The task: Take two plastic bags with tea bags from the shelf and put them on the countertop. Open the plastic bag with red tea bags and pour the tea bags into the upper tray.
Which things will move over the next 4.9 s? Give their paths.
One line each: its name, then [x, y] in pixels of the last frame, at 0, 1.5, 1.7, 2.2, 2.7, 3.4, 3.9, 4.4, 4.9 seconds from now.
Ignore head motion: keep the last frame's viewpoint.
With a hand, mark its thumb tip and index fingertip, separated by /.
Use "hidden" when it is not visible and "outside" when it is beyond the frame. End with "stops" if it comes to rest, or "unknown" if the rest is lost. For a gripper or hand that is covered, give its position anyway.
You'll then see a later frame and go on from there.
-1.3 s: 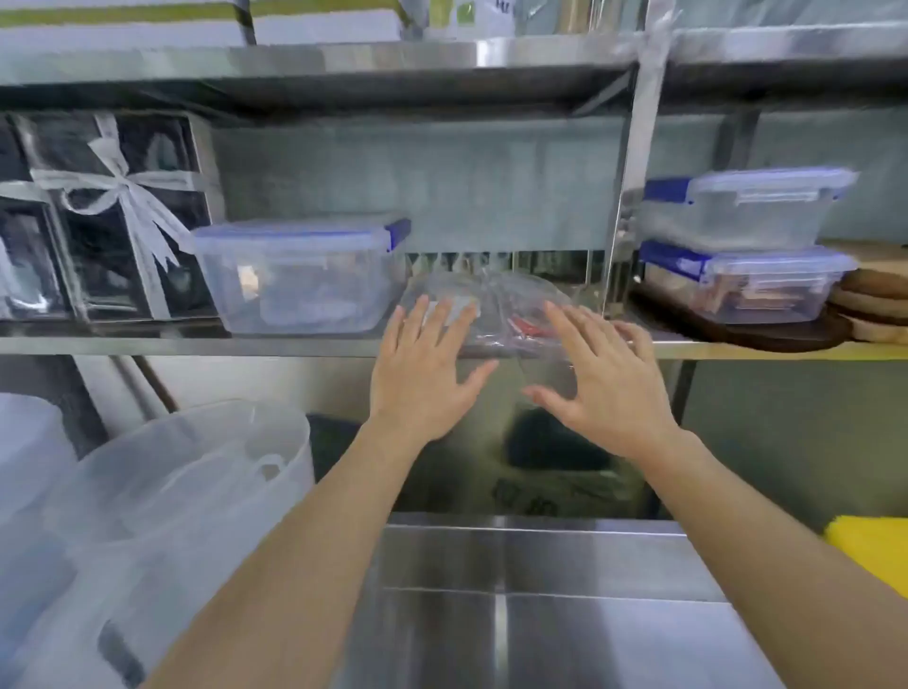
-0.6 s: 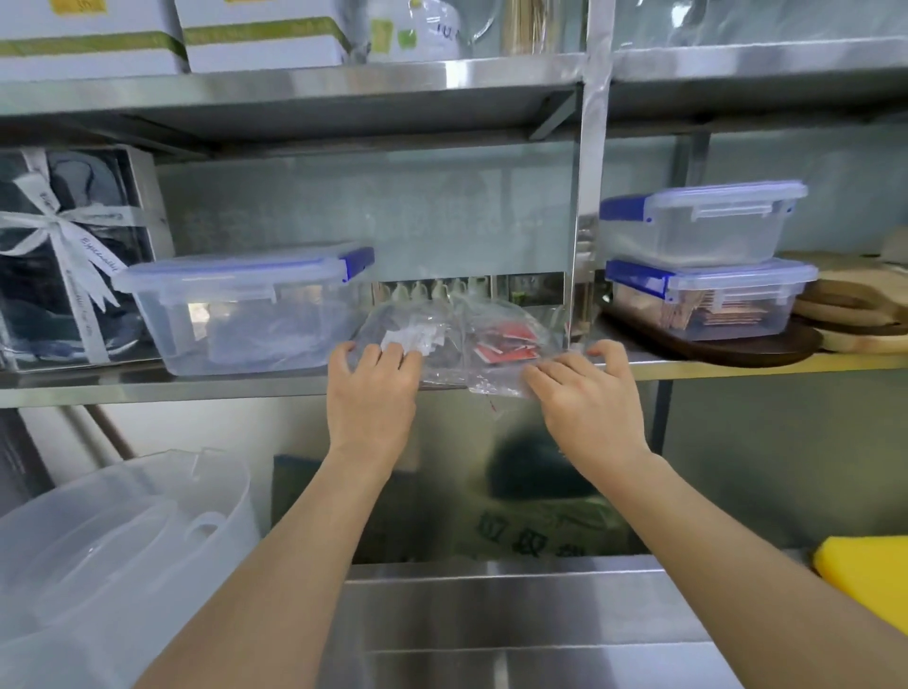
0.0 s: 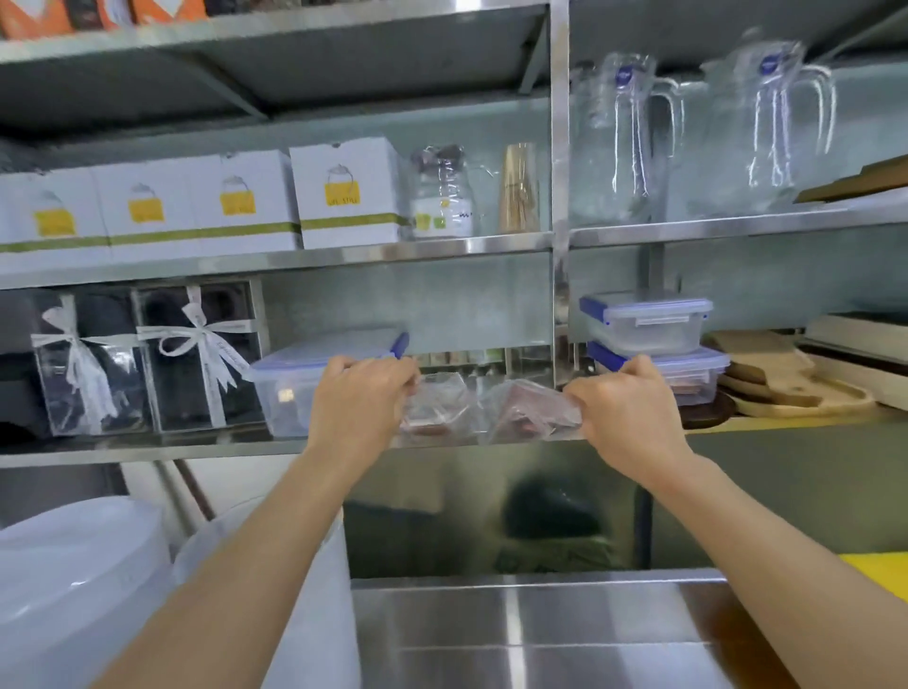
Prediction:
clear plastic bag: [532, 411] hidden hidden outside outside outside outside outside outside
clear plastic bag: [440, 406] hidden outside outside outside stops
bunch of red tea bags: [536, 412] hidden outside outside outside outside outside outside hidden
bunch of brown and white tea bags: [434, 412] hidden hidden outside outside stops
left hand: [396, 393]/[405, 398] outside outside outside outside outside outside outside outside
right hand: [593, 397]/[585, 419] outside outside outside outside outside outside outside outside

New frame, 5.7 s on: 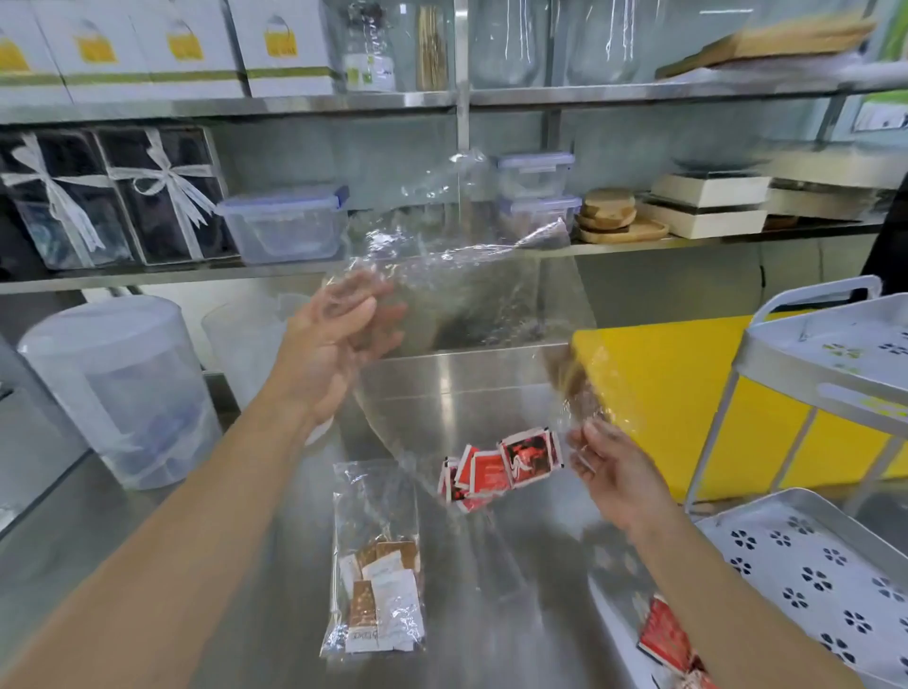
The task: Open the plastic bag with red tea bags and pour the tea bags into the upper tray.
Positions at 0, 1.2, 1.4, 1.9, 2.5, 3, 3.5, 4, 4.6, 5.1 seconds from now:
clear plastic bag: [475, 355] [505, 434] [504, 402] [490, 375] [614, 218] outside outside outside outside outside
bunch of red tea bags: [497, 469] [608, 509] [572, 488] [556, 443] [761, 319] outside outside outside outside outside
left hand: [377, 306]/[379, 276] [532, 335]/[521, 345] [557, 294]/[553, 302] [550, 234]/[546, 241] outside outside outside outside outside outside
right hand: [583, 429]/[581, 424] [647, 397]/[646, 390] [642, 394]/[642, 389] [636, 374]/[637, 370] [884, 166]/[898, 170] outside outside outside outside outside

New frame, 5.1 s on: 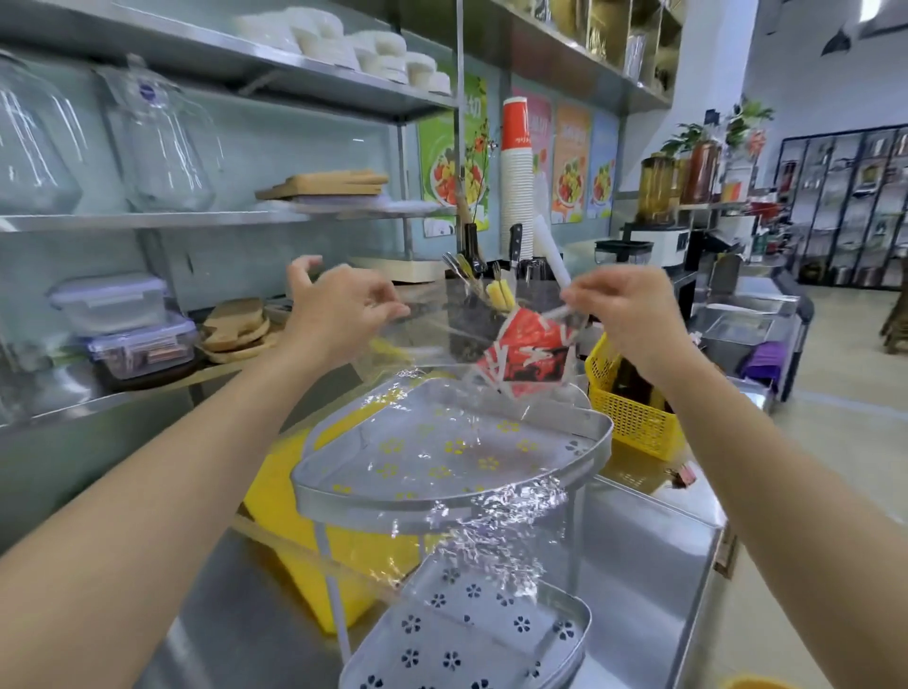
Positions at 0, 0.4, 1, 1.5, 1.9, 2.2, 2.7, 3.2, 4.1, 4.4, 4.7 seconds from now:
clear plastic bag: [447, 433] [448, 418] [440, 421] [431, 421] [438, 376] [425, 328] [430, 338] [420, 342] [103, 349] outside outside
bunch of red tea bags: [525, 352] [515, 349] [492, 404] [491, 406] [490, 366] [476, 334] [451, 443] [454, 454] [454, 454] [454, 454] hidden
left hand: [409, 290]/[399, 305] [397, 244]/[388, 259] [388, 282]/[375, 292] [368, 352]/[312, 296] [354, 328]/[358, 330] [330, 264]/[333, 269] [352, 293]/[347, 291] [350, 360]/[343, 364] outside outside outside
right hand: [563, 291]/[559, 292] [550, 238]/[551, 239] [537, 276]/[537, 278] [512, 352]/[510, 351] [526, 310]/[523, 317] [522, 255]/[520, 260] [518, 259]/[517, 269] [514, 338]/[514, 340] [297, 287]/[304, 294] [164, 432]/[172, 449] [181, 571]/[193, 584]

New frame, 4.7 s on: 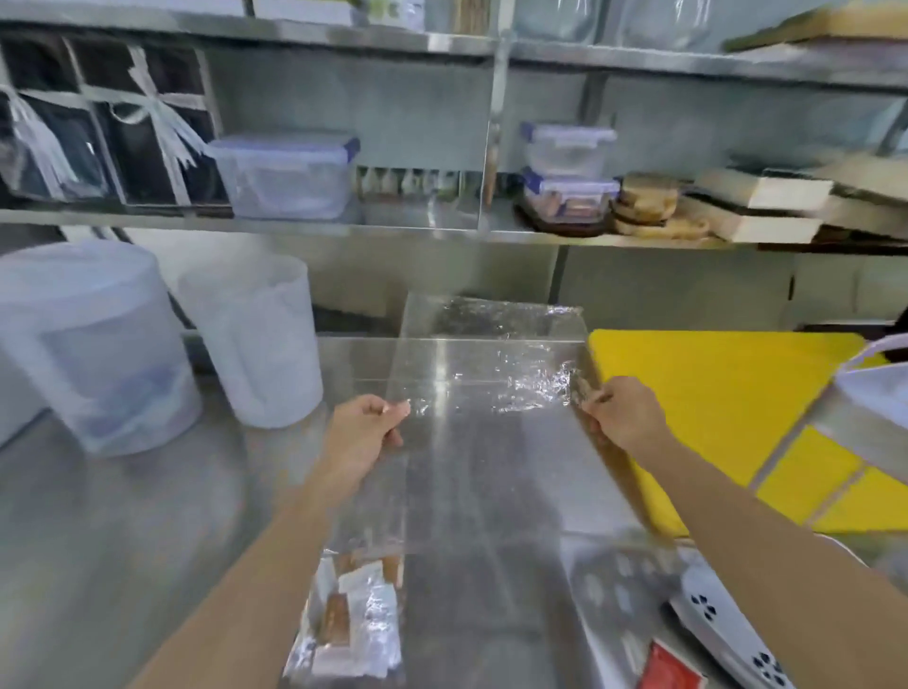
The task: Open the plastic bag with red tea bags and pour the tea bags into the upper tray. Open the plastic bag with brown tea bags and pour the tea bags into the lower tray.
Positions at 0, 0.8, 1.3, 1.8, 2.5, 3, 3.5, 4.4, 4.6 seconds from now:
clear plastic bag: [490, 426] [510, 541] [529, 545] stops
clear plastic bag: [355, 582] [355, 582] [355, 582] [335, 571] [352, 556] [431, 565] [357, 505] [356, 287] [386, 290]
bunch of brown and white tea bags: [355, 614] [355, 614] [355, 614] [332, 612] [280, 593] [354, 533] [397, 498] [315, 483] [426, 466]
left hand: [408, 401]/[394, 423] [433, 508]/[426, 523] [368, 509]/[321, 479] [392, 512]/[388, 519] [343, 511]/[342, 490] [330, 454]/[306, 443] [379, 567]/[362, 419] [306, 146]/[319, 138] [268, 143]/[265, 116]
right hand: [587, 401]/[591, 416] [608, 493]/[623, 489] [364, 498]/[400, 483] [365, 466]/[342, 506] [351, 497]/[352, 405] [376, 423]/[403, 445] [436, 405]/[428, 401] [438, 452]/[460, 428] [472, 391]/[465, 376]

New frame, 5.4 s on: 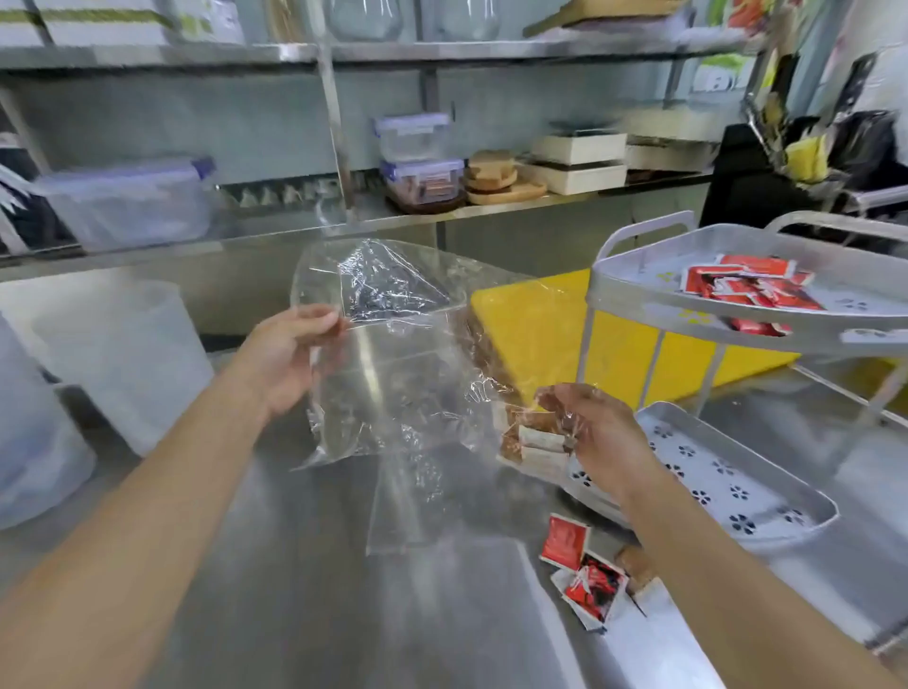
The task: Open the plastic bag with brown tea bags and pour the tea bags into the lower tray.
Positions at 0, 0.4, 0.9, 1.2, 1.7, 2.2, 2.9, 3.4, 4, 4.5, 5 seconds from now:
clear plastic bag: [426, 362] [582, 421] [719, 433] [703, 423] [683, 457] [693, 474] [710, 439] [699, 465] [730, 455] [708, 468] [725, 457]
bunch of brown and white tea bags: [535, 440] [695, 468] [827, 487] [816, 492] [778, 502] [760, 489] [781, 428] [750, 475] [764, 432] [725, 461] [725, 459]
left hand: [338, 321]/[334, 311] [514, 380]/[519, 384] [630, 439]/[637, 440] [610, 421]/[548, 404] [709, 461]/[768, 389] [737, 408]/[723, 412] [676, 362]/[643, 371] [761, 453]/[747, 425] [758, 407]/[732, 398] [693, 393]/[694, 400] [653, 413]/[617, 397]
right hand: [552, 388]/[549, 393] [718, 418]/[712, 417] [828, 424]/[821, 430] [806, 421]/[799, 433] [735, 446]/[750, 456] [779, 513]/[782, 472] [860, 397]/[852, 381] [771, 421]/[768, 422] [788, 400]/[780, 400] [746, 423]/[745, 416] [814, 358]/[815, 349]

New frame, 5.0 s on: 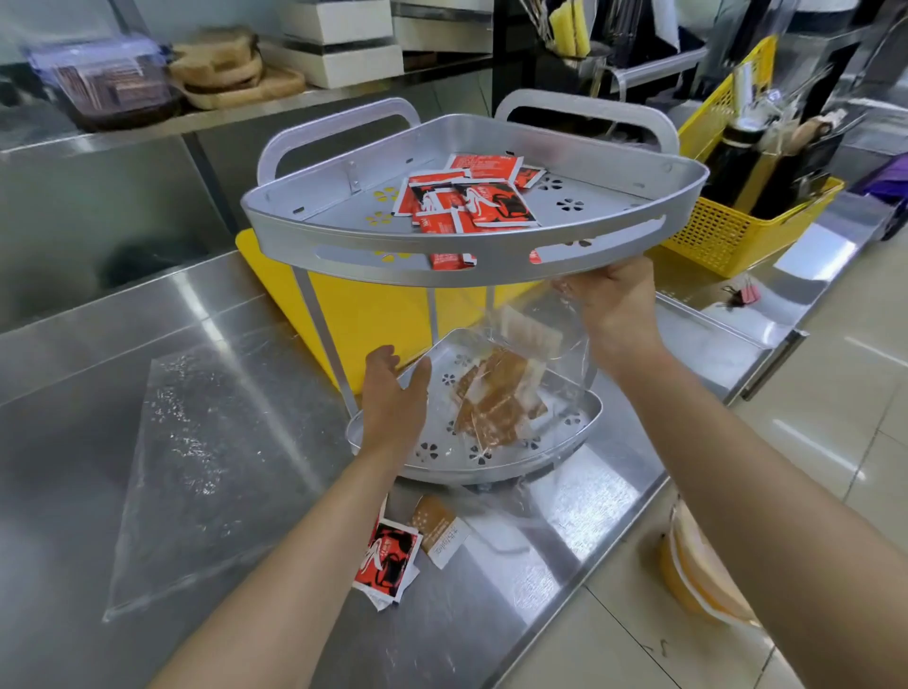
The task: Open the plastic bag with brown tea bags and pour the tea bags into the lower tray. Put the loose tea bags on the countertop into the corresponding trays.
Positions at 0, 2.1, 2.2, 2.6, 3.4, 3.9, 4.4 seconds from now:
clear plastic bag: [490, 391] hidden [432, 379] [129, 347] [173, 483] [214, 454] [186, 486]
bunch of brown and white tea bags: [499, 386] [485, 418] stops

